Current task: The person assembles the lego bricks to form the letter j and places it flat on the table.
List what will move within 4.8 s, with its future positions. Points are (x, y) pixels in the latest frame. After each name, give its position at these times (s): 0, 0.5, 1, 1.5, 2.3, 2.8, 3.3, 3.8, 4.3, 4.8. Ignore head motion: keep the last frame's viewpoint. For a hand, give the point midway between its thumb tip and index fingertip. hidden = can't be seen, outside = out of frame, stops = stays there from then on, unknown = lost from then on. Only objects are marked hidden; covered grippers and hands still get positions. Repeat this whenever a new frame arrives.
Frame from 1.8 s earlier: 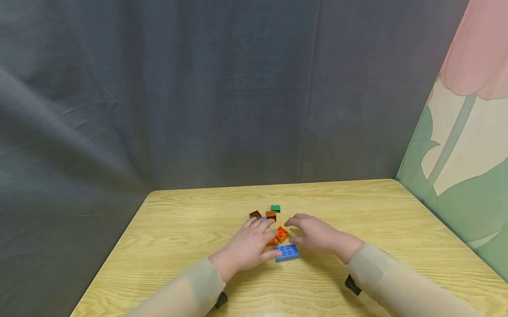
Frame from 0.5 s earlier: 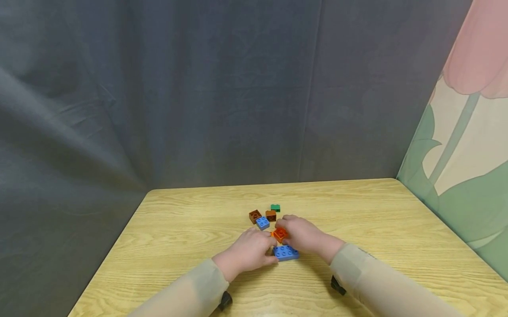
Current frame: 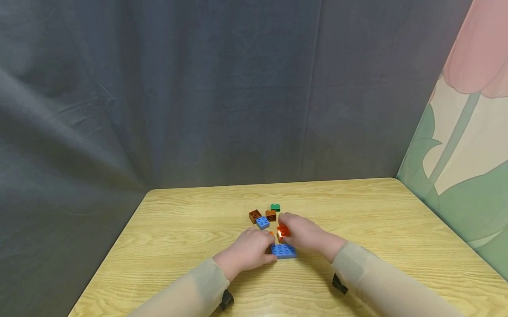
orange square lego brick: (283, 232) (290, 222) (288, 228) (286, 240) stops
left hand: (279, 256) (279, 253) (278, 252) (277, 252) (277, 253) (277, 252) (278, 253) (269, 228) (273, 234) (272, 237)
right hand: (287, 236) (292, 227) (291, 232) (290, 243) (290, 245) stops

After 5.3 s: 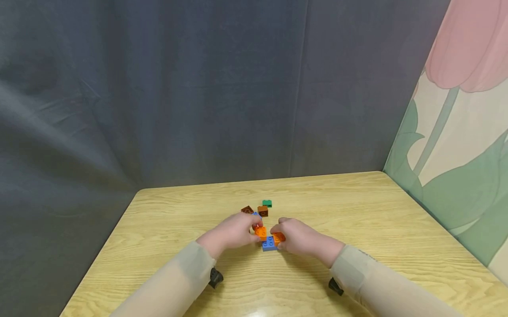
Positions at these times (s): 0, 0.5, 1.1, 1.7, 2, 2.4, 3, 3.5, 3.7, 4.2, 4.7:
brown square lego brick: (263, 211) (263, 211) (263, 211) (263, 211) (263, 211) (263, 211) (263, 211) (264, 211) (269, 210) (276, 213) (274, 213)
right hand: (280, 241) (280, 242) (279, 242) (279, 243) (279, 243) (278, 242) (270, 210) (267, 216) (273, 215) (278, 214) (277, 216)

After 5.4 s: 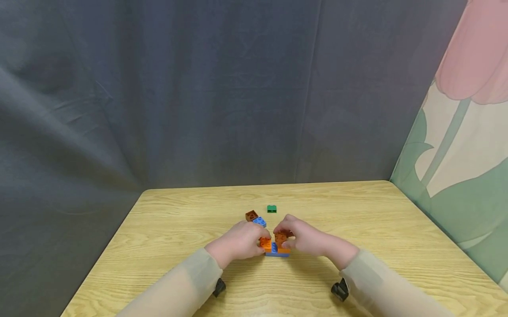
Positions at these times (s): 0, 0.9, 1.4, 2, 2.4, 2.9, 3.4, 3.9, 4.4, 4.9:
small blue square lego brick: (260, 222) (260, 222) (260, 222) (260, 222) (260, 222) (260, 222) (260, 222) (260, 222) (265, 224) (272, 223)
right hand: (284, 239) (286, 242) (285, 244) (285, 246) (286, 245) (284, 245) (274, 220) (265, 223) (269, 227) (278, 225)

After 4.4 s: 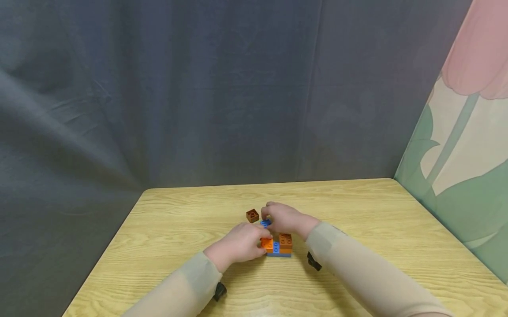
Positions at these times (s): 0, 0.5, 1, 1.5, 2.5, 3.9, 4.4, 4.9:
small blue square lego brick: (266, 224) (273, 223) (287, 217) (286, 233) (284, 236) stops
right hand: (270, 227) (279, 224) (290, 218) (288, 234) (287, 239) stops

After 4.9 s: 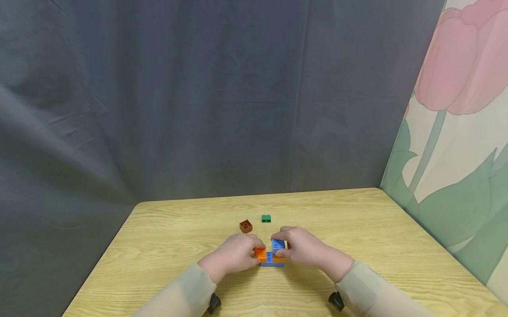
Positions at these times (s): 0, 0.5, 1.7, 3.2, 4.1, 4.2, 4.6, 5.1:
brown square lego brick: (246, 226) (246, 226) (245, 226) (269, 232) (272, 238) (273, 239) stops
left hand: (268, 256) (268, 247) (253, 228) (281, 237) (283, 240) (283, 242) (286, 242) (290, 243)

